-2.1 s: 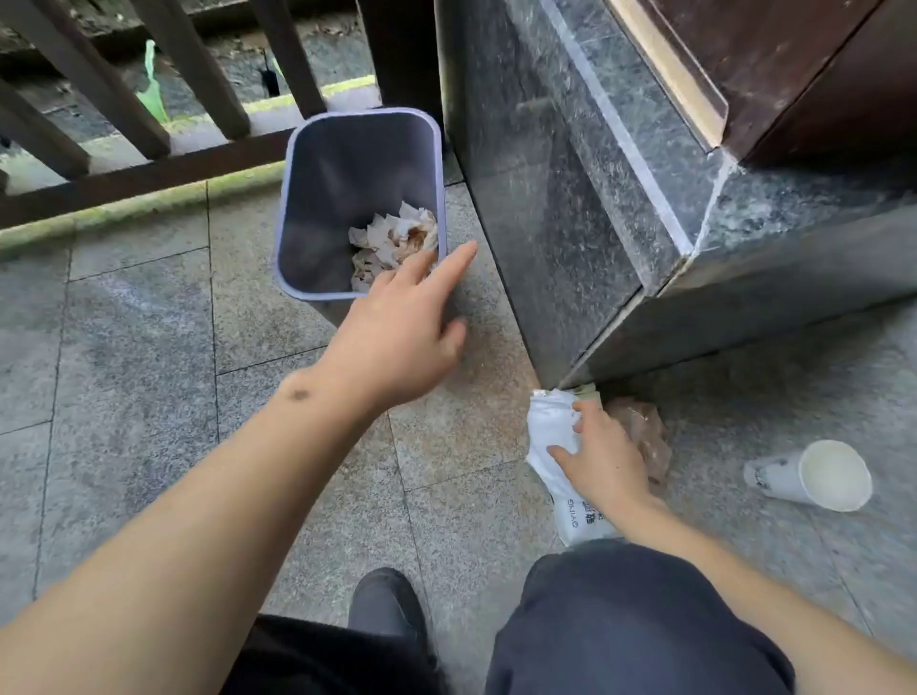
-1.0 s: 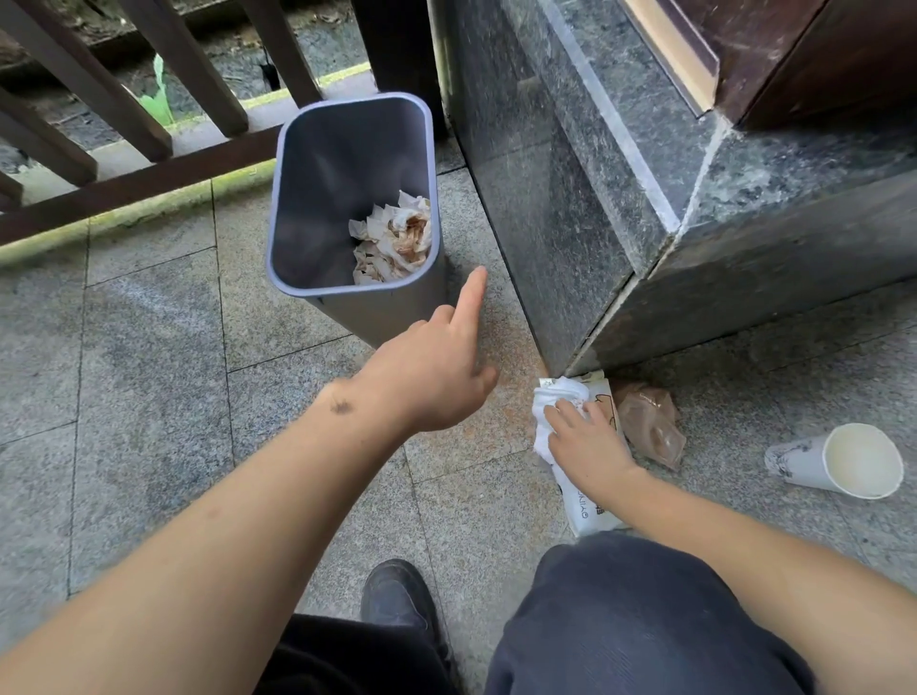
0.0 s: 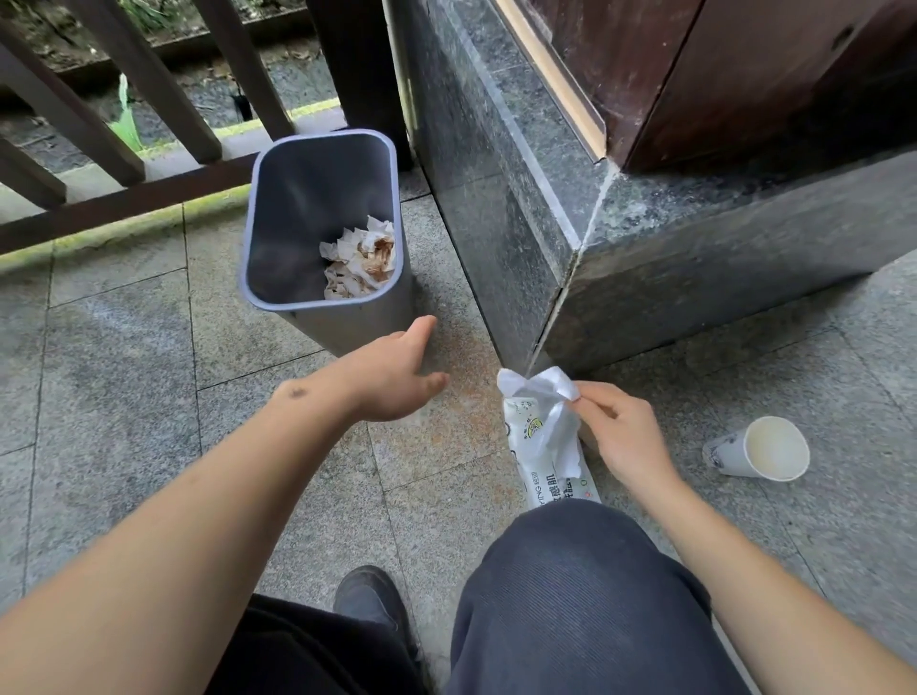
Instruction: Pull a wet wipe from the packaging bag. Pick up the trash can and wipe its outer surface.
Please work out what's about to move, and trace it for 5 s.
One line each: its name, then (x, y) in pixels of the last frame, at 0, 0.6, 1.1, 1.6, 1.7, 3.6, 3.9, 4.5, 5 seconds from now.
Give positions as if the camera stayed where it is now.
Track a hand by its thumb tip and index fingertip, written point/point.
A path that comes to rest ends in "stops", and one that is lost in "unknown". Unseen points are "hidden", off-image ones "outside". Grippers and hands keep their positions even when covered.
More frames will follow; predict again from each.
gray-purple plastic trash can: (327, 236) (320, 233) (327, 243) (315, 266) (319, 301) outside outside outside outside
white wet wipe: (547, 416) (457, 341) (441, 284) (445, 302) (449, 298) hidden outside outside outside
left hand: (449, 374)/(432, 313) (371, 316)/(380, 283) (361, 306)/(370, 294) (357, 275)/(350, 283) (334, 268)/(330, 288) unknown
right hand: (573, 396)/(560, 386) (487, 255)/(462, 281) (442, 275)/(434, 260) (443, 251)/(443, 278) (446, 252)/(447, 279) unknown

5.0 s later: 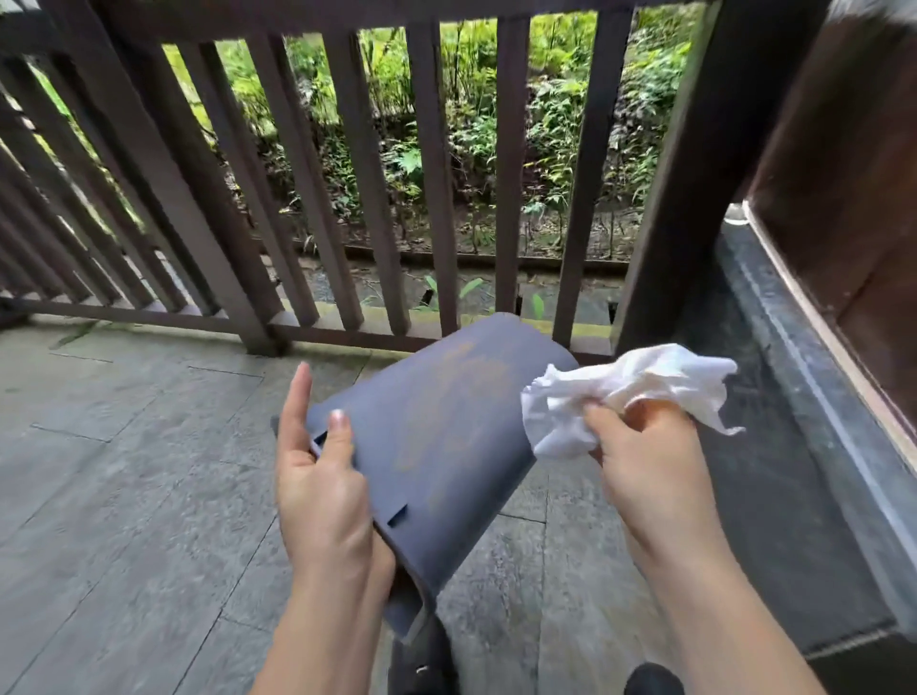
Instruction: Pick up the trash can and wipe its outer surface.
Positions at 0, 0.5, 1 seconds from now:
gray-purple plastic trash can: (437, 444) (535, 477) (512, 445)
white wet wipe: (623, 394) (686, 428) (593, 496)
left hand: (339, 407)/(313, 362) (429, 416)/(402, 367) (411, 400)/(384, 354)
right hand: (588, 396)/(581, 392) (621, 424)/(633, 429) (551, 505)/(541, 458)

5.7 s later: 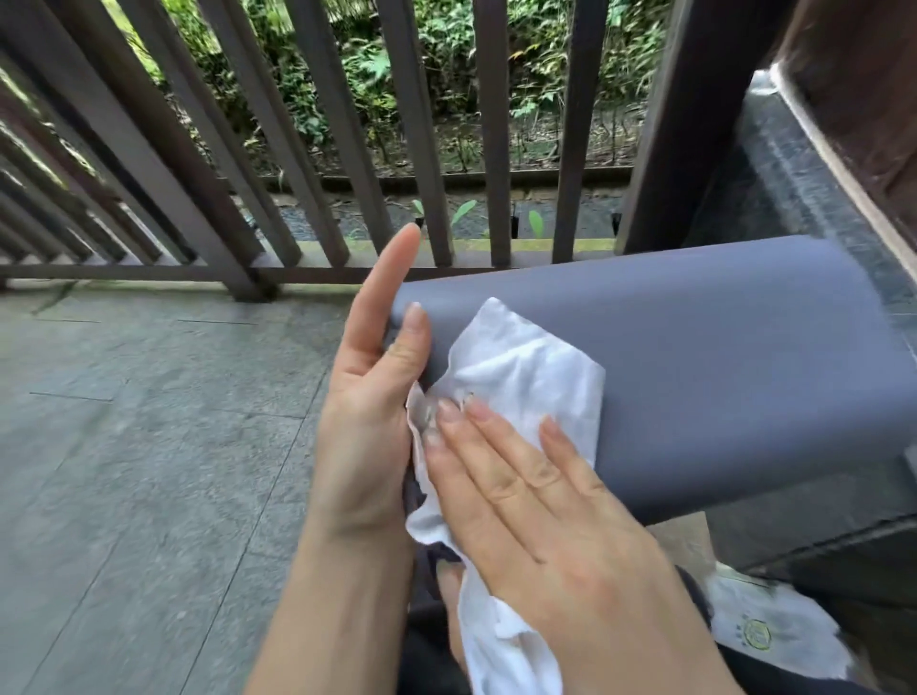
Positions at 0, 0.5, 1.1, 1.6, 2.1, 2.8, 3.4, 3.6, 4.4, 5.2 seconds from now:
gray-purple plastic trash can: (645, 380) (581, 419) (590, 431) (678, 428) (661, 432) (515, 357) (501, 361) (500, 356) (535, 323) (516, 352)
white wet wipe: (509, 408) (702, 325) (727, 337) (565, 386) (576, 361) (532, 424) (476, 492) (468, 525) (729, 327) (687, 330)
left hand: (437, 320)/(434, 240) (425, 311)/(409, 241) (463, 341)/(432, 239) (517, 291)/(448, 237) (550, 287)/(486, 258) (479, 341)/(434, 265) (436, 286)/(341, 284) (427, 296)/(337, 283) (426, 352)/(365, 212) (380, 360)/(339, 308)
right hand: (474, 488)/(450, 415) (596, 367)/(646, 275) (648, 348)/(668, 280) (474, 453)/(520, 307) (521, 378)/(574, 327) (492, 485)/(500, 390) (455, 494)/(466, 466) (456, 530)/(453, 489) (720, 369)/(683, 287) (685, 324)/(679, 265)

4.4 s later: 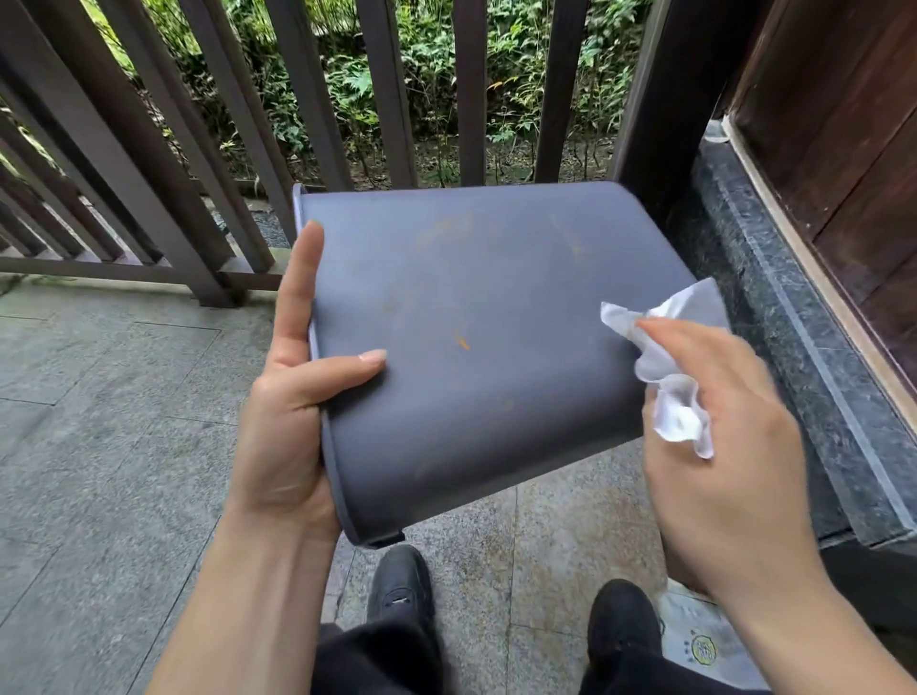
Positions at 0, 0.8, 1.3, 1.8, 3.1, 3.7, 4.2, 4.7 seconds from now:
gray-purple plastic trash can: (494, 344) (479, 370) (454, 338) (504, 394) (473, 355) (459, 347) (521, 417) (562, 435)
white wet wipe: (671, 355) (635, 357) (491, 402) (662, 299) (513, 370) (630, 363) (615, 410) (590, 417)
left hand: (389, 368)/(336, 230) (345, 373)/(306, 320) (357, 369)/(298, 300) (391, 388)/(359, 300) (402, 382)/(355, 277) (414, 415)/(370, 263) (414, 489)/(452, 328) (441, 497)/(474, 324)
right hand: (662, 394)/(631, 317) (632, 351)/(631, 296) (430, 491)/(453, 348) (614, 340)/(603, 278) (460, 453)/(426, 379) (591, 367)/(589, 305) (545, 439)/(518, 360) (485, 440)/(465, 348)

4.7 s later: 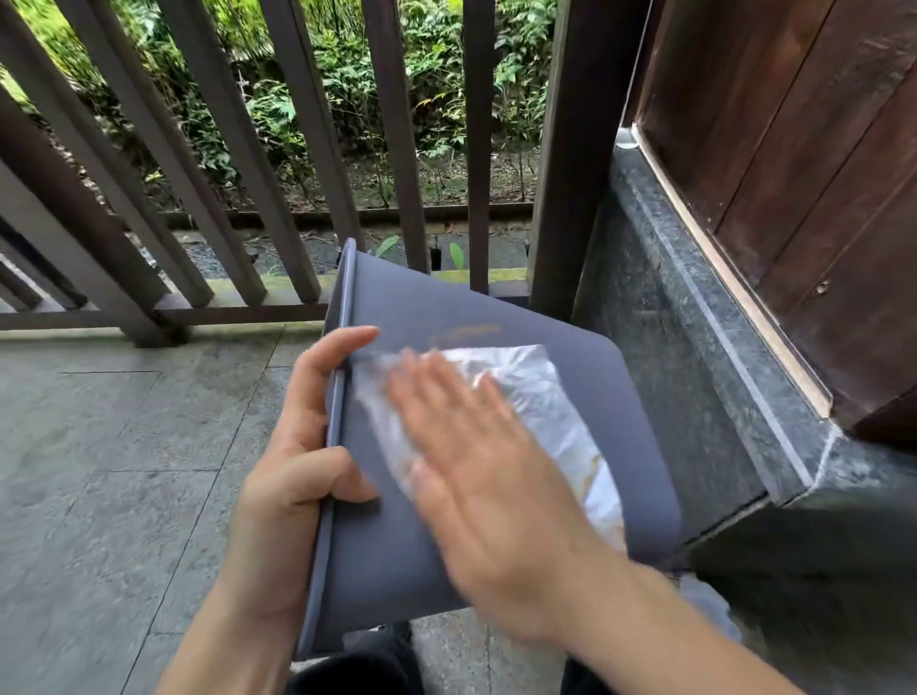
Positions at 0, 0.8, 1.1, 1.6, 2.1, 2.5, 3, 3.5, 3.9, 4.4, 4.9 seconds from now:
gray-purple plastic trash can: (480, 444) (481, 440) (463, 413) (486, 422) (476, 448) (501, 458) (502, 437) (439, 411) (449, 399) (475, 461) (466, 503)
white wet wipe: (509, 423) (530, 397) (499, 398) (518, 364) (529, 349) (515, 386) (678, 341) (452, 425) (527, 326) (504, 376) (479, 419)
left hand: (366, 520)/(388, 346) (497, 435)/(424, 287) (425, 338)/(365, 247) (469, 411)/(419, 287) (451, 442)/(404, 287) (431, 435)/(390, 284) (411, 400)/(357, 260) (376, 381)/(311, 271) (438, 411)/(384, 255) (439, 350)/(392, 250) (362, 335)/(360, 278)
right hand: (411, 458)/(385, 370) (450, 413)/(439, 328) (393, 452)/(380, 362) (461, 385)/(452, 307) (484, 345)/(488, 281) (442, 398)/(433, 319) (619, 318)/(628, 278) (360, 459)/(360, 380) (483, 334)/(495, 263) (420, 390)/(419, 323) (389, 459)/(367, 392)

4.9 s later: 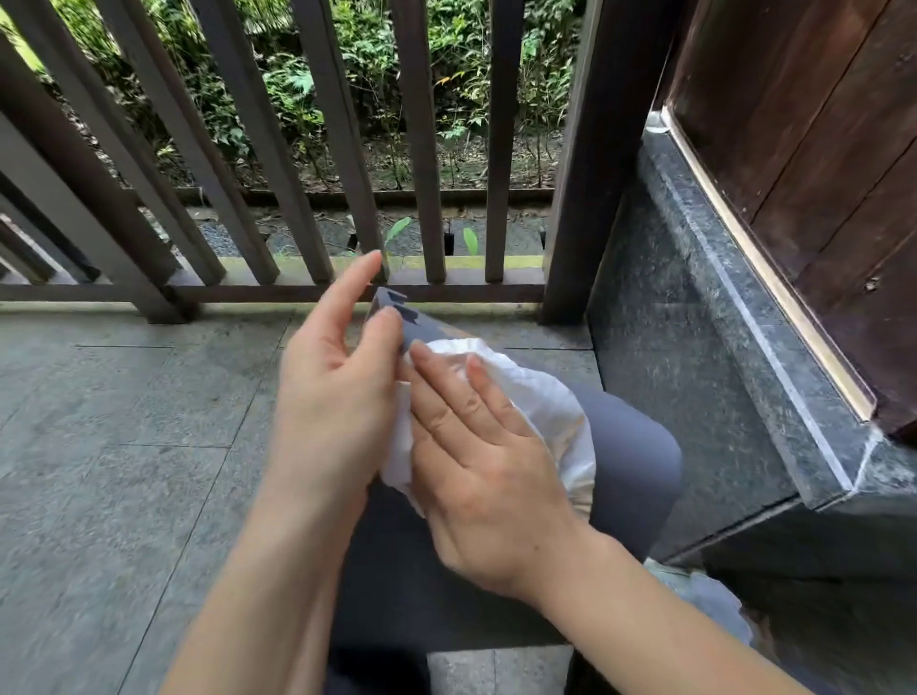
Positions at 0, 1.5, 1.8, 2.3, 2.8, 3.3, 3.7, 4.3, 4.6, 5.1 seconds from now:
gray-purple plastic trash can: (494, 494) (423, 416) (450, 399) (447, 417) (431, 409) (424, 410) (427, 415) (430, 419) (428, 418) (422, 417)
white wet wipe: (509, 408) (451, 384) (539, 386) (549, 369) (556, 386) (555, 392) (548, 402) (556, 405) stops
left hand: (391, 317)/(388, 257) (377, 373)/(314, 290) (403, 376)/(329, 267) (406, 386)/(343, 273) (392, 390)/(347, 266) (393, 395)/(347, 269) (396, 399)/(351, 276) (397, 400)/(357, 276) (393, 397)/(358, 276) (390, 399)/(354, 277)
right hand: (414, 446)/(393, 376) (453, 402)/(431, 405) (512, 346)/(522, 330) (548, 331)/(530, 319) (524, 345)/(536, 330) (525, 344)/(544, 338) (523, 352)/(532, 362) (532, 348)/(532, 356) (536, 362)/(536, 371) (535, 357)/(535, 370)

